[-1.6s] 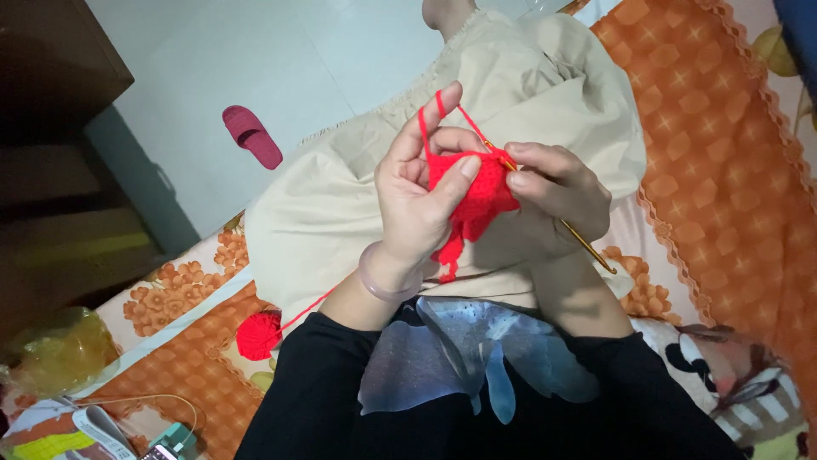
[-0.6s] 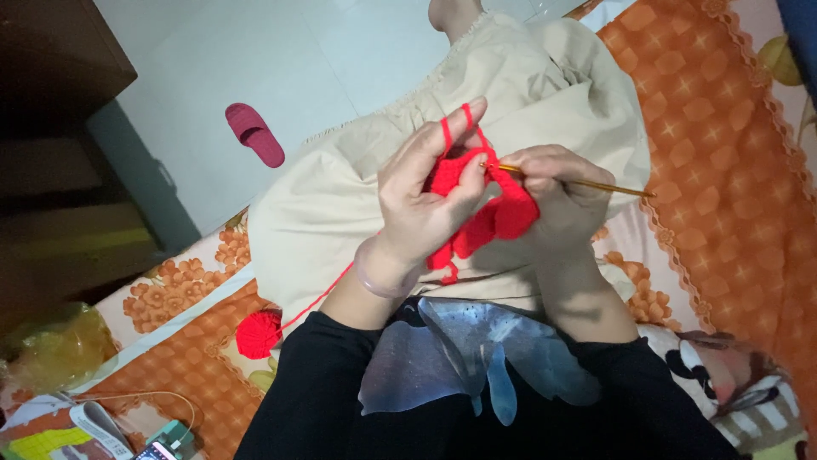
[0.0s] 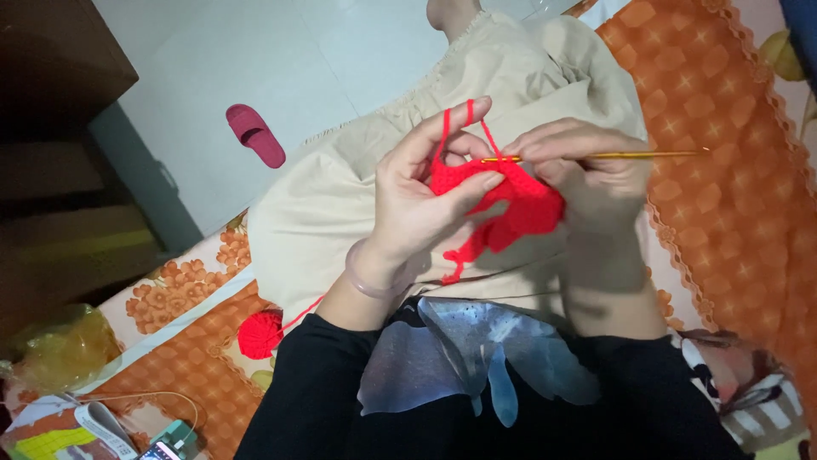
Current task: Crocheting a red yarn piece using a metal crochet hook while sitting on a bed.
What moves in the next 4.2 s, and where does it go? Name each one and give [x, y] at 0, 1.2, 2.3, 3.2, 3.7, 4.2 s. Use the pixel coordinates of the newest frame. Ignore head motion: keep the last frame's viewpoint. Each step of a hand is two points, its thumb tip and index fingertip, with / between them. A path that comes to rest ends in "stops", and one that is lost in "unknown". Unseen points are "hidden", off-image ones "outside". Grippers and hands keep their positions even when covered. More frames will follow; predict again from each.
gold metal crochet hook: [594, 156] [551, 150] [580, 193] [590, 176] [582, 189] [593, 150]
red crocheted piece: [503, 198] [519, 180] [511, 190] [522, 177] [511, 178] [532, 171]
left hand: [497, 175]/[472, 108] [484, 157]/[485, 113] [511, 176]/[497, 119] [505, 179]/[506, 153] [465, 214]/[481, 180] [518, 162]/[493, 119]
right hand: [541, 157]/[532, 156] [553, 181]/[560, 131] [535, 177]/[545, 175] [556, 150]/[551, 135] [523, 158]/[525, 149] [573, 138]/[573, 119]

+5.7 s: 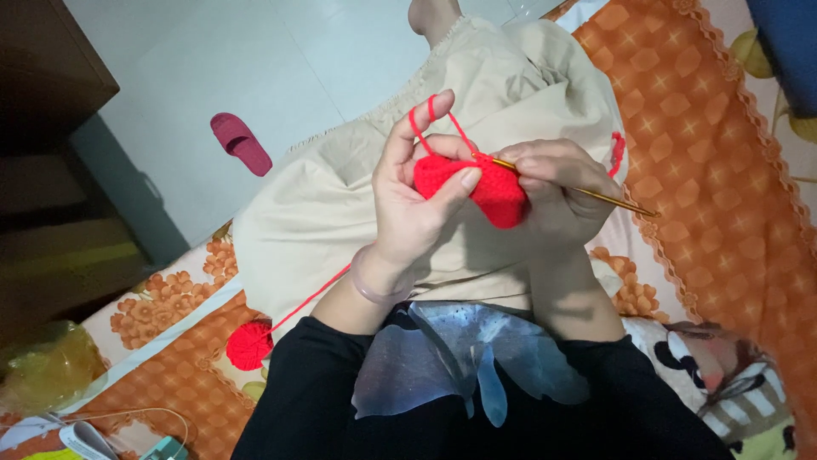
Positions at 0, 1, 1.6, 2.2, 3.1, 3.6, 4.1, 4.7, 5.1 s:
gold metal crochet hook: [564, 185] [594, 161] [576, 166] [589, 148] [558, 216] [572, 208] [566, 187] [581, 155] [580, 152]
red crocheted piece: [485, 188] [482, 203] [499, 193] [494, 193] [493, 181] [491, 178] [489, 187] [503, 192] [507, 195]
left hand: [475, 174]/[436, 106] [473, 187]/[504, 121] [500, 177]/[471, 102] [477, 167]/[465, 110] [482, 171]/[446, 120] [471, 156]/[448, 106] [463, 156]/[446, 126] [448, 170]/[467, 156] [485, 191]/[468, 119]
right hand: [529, 174]/[522, 167] [555, 164]/[541, 174] [544, 161]/[533, 164] [554, 153]/[545, 156] [525, 202]/[496, 181] [537, 187]/[523, 179] [557, 185]/[535, 187] [550, 155]/[537, 158] [539, 160]/[527, 163]

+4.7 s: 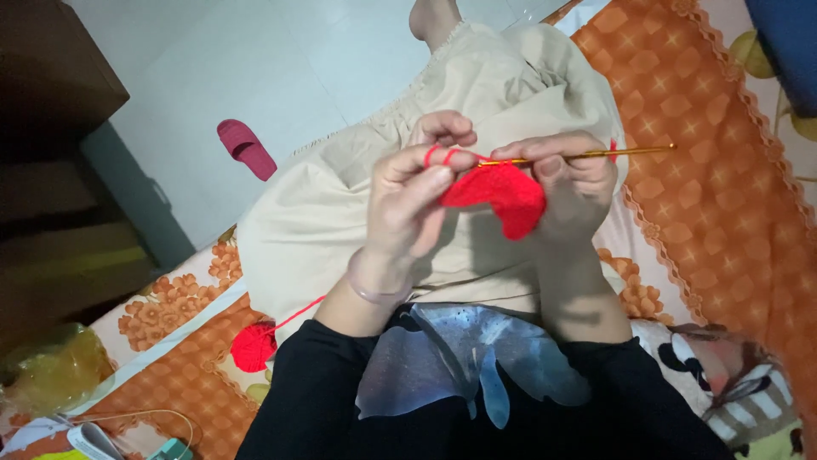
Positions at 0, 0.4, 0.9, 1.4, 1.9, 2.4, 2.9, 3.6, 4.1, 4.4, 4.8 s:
gold metal crochet hook: [577, 155] [576, 152] [557, 164] [550, 170] [579, 188] [592, 172] [571, 176] [585, 158] [592, 180] [612, 202] [638, 260]
red crocheted piece: [500, 192] [505, 194] [506, 181] [492, 191] [489, 197] [482, 205] [497, 199] [496, 197] [499, 214] [500, 235] [498, 256]
left hand: [445, 170]/[464, 156] [482, 190]/[464, 120] [498, 169]/[490, 157] [489, 172]/[449, 111] [475, 177]/[452, 117] [470, 191]/[498, 130] [494, 167]/[472, 120] [476, 170]/[468, 117] [484, 185]/[477, 137] [475, 197]/[477, 153] [476, 223]/[471, 178]
right hand: [546, 154]/[534, 158] [536, 160]/[524, 163] [540, 157]/[529, 140] [539, 164]/[526, 154] [548, 183]/[528, 177] [565, 175]/[539, 179] [549, 171]/[526, 170] [567, 159]/[543, 162] [569, 177]/[543, 179] [587, 201]/[555, 201] [564, 248]/[541, 235]

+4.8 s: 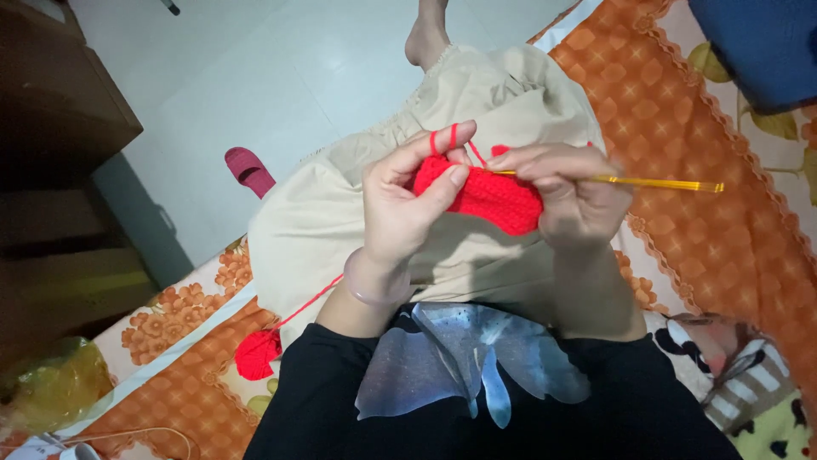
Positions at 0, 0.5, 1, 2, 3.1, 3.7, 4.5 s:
gold metal crochet hook: [604, 179] [542, 187] [559, 161] [539, 144] [565, 125] [554, 155] [542, 152]
red crocheted piece: [488, 195] [493, 167] [476, 154] [478, 171] [495, 169] [493, 158] [481, 166]
left hand: [468, 171]/[461, 129] [491, 158]/[467, 118] [457, 137]/[444, 104] [466, 138]/[463, 110] [486, 165]/[461, 82] [490, 138]/[475, 108] [472, 146]/[434, 86]
right hand: [541, 174]/[523, 174] [515, 176]/[510, 158] [536, 156]/[512, 152] [508, 142]/[495, 140] [535, 128]/[519, 134] [517, 133]/[515, 123] [509, 149]/[502, 139]

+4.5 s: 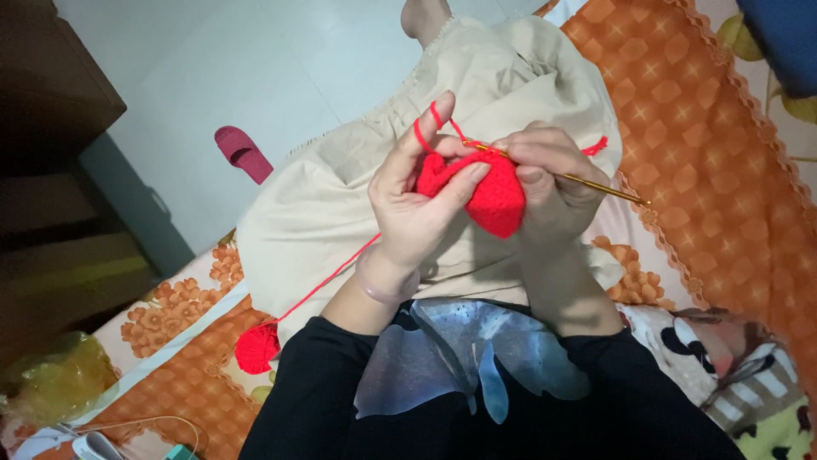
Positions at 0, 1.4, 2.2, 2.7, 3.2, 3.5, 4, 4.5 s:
gold metal crochet hook: [558, 172] [597, 157] [572, 148] [587, 138] [605, 132] [604, 140] [573, 168] [570, 166]
red crocheted piece: [488, 189] [470, 201] [495, 194] [494, 194] [500, 195] stops
left hand: [478, 167]/[434, 99] [473, 186]/[482, 118] [484, 167]/[471, 114] [469, 160]/[462, 115] [475, 166]/[469, 115] [476, 166]/[471, 115] [479, 170]/[467, 106] [491, 177]/[479, 116]
right hand: [521, 169]/[512, 154] [568, 163]/[542, 172] [550, 146]/[528, 150] [562, 136]/[541, 147] [569, 138]/[549, 148] [567, 145]/[547, 150] [529, 167]/[519, 157] [516, 166]/[513, 155]

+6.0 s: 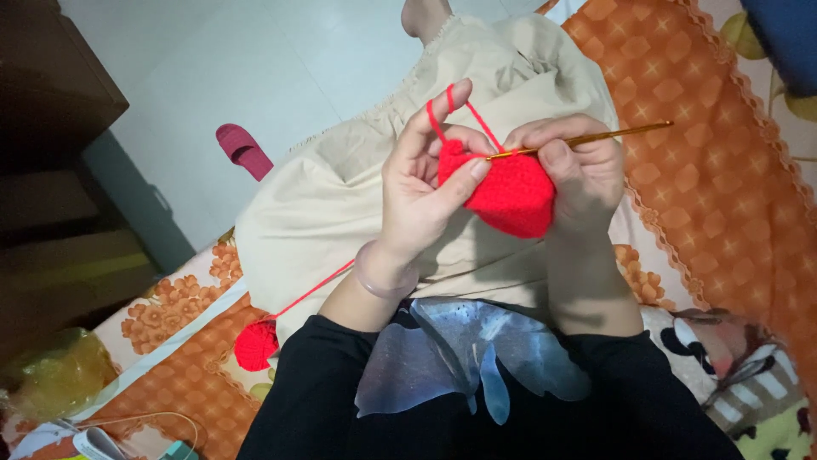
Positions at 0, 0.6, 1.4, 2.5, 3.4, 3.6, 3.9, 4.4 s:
gold metal crochet hook: [578, 141] [601, 126] [576, 187] [550, 204] [557, 162] [557, 171] [580, 168] [542, 140]
red crocheted piece: [502, 189] [505, 191] [494, 179] [478, 168] [489, 184] [490, 185] [500, 186] [499, 170]
left hand: [485, 162]/[458, 96] [478, 160]/[452, 97] [480, 159]/[447, 104] [459, 151]/[413, 77] [474, 159]/[436, 94] [481, 165]/[442, 101] [490, 170]/[460, 109] [499, 169]/[497, 155]
right hand: [545, 144]/[527, 145] [556, 140]/[540, 145] [529, 162]/[511, 156] [506, 173]/[506, 173] [529, 160]/[517, 149] [524, 163]/[515, 149] [545, 160]/[533, 148] [531, 136]/[518, 115]

